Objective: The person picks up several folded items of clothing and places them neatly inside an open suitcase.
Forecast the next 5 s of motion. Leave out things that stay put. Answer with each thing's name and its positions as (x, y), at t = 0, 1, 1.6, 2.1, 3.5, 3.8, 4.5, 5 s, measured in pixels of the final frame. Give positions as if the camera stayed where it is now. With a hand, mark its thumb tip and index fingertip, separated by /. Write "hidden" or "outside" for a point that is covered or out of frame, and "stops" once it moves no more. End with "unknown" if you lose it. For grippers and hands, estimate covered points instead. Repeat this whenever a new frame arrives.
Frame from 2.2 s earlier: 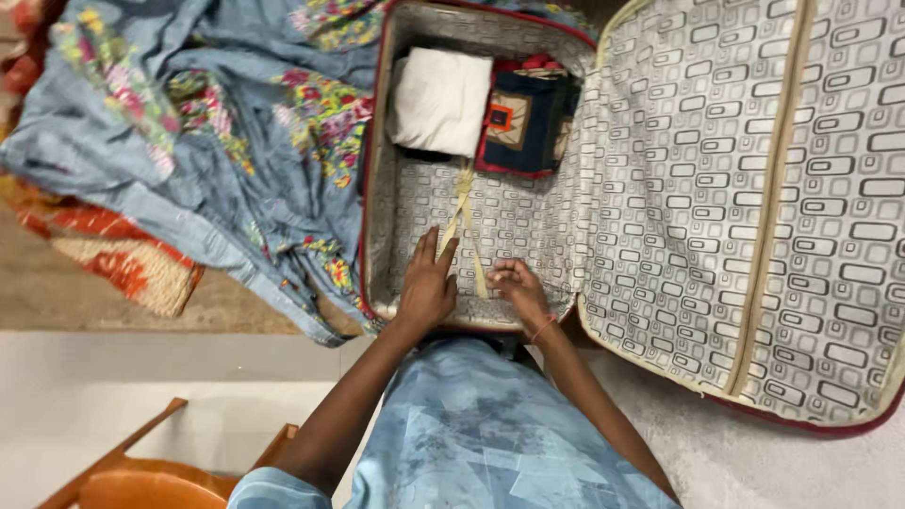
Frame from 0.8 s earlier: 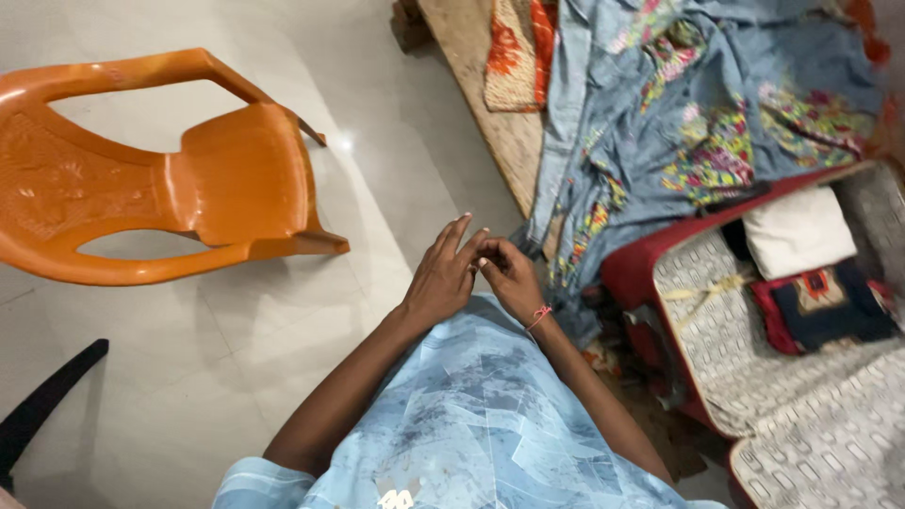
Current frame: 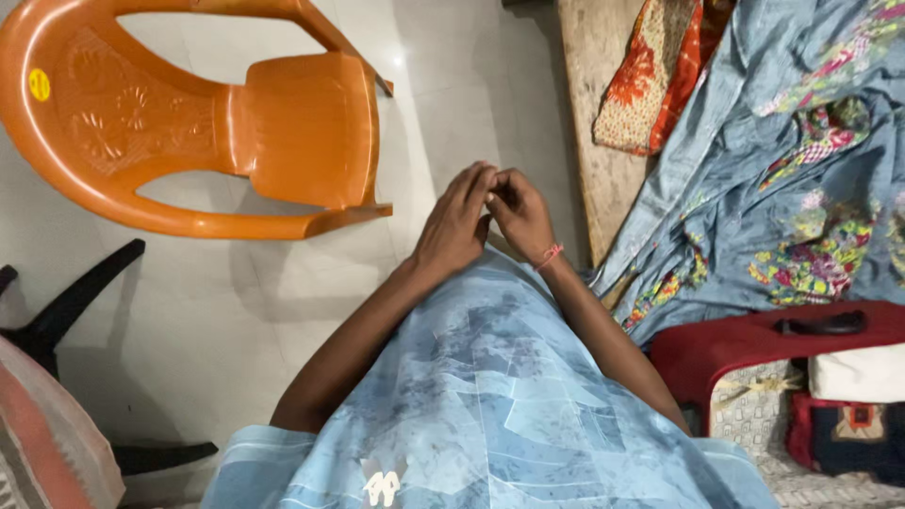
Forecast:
folded purple, red and beige checked cloth: hidden hidden hidden hidden outside outside outside (655, 153)
left hand: (484, 219)/(490, 167) outside outside outside outside outside outside (665, 107)/(718, 133)
right hand: (487, 196)/(488, 188) outside outside outside outside outside outside/(706, 41) (636, 146)/(641, 193)

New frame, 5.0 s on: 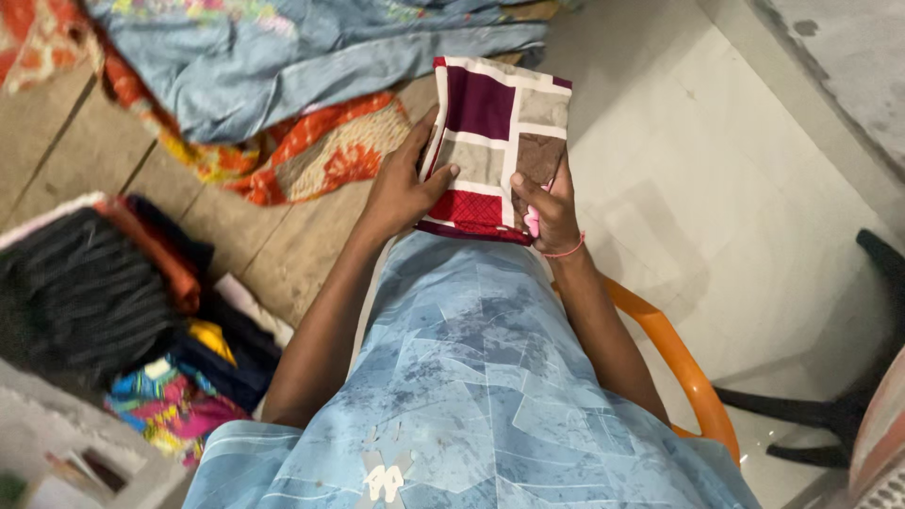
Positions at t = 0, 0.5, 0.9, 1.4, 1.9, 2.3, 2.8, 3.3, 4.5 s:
folded purple, red and beige checked cloth: (496, 148) (597, 25) outside outside outside outside outside outside outside
left hand: (454, 170)/(435, 105) (546, 38)/outside outside outside outside outside outside outside outside
right hand: (515, 175)/(528, 127) (611, 53)/(629, 17) outside outside outside outside outside outside outside

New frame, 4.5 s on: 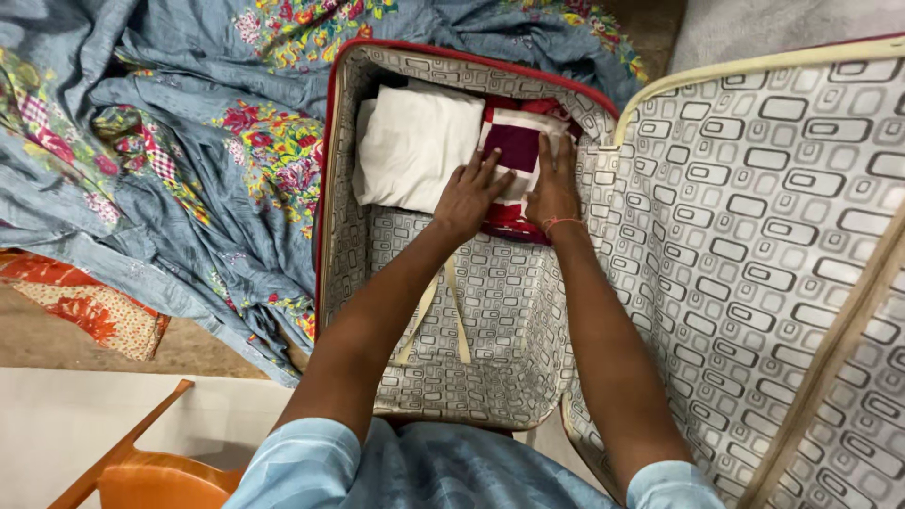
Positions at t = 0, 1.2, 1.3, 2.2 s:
left hand: (474, 206)/(513, 170) (404, 444)/(415, 412) (382, 461)/(395, 432) outside
right hand: (531, 196)/(545, 131) (426, 422)/(430, 396) (407, 439)/(410, 412) outside/(320, 494)

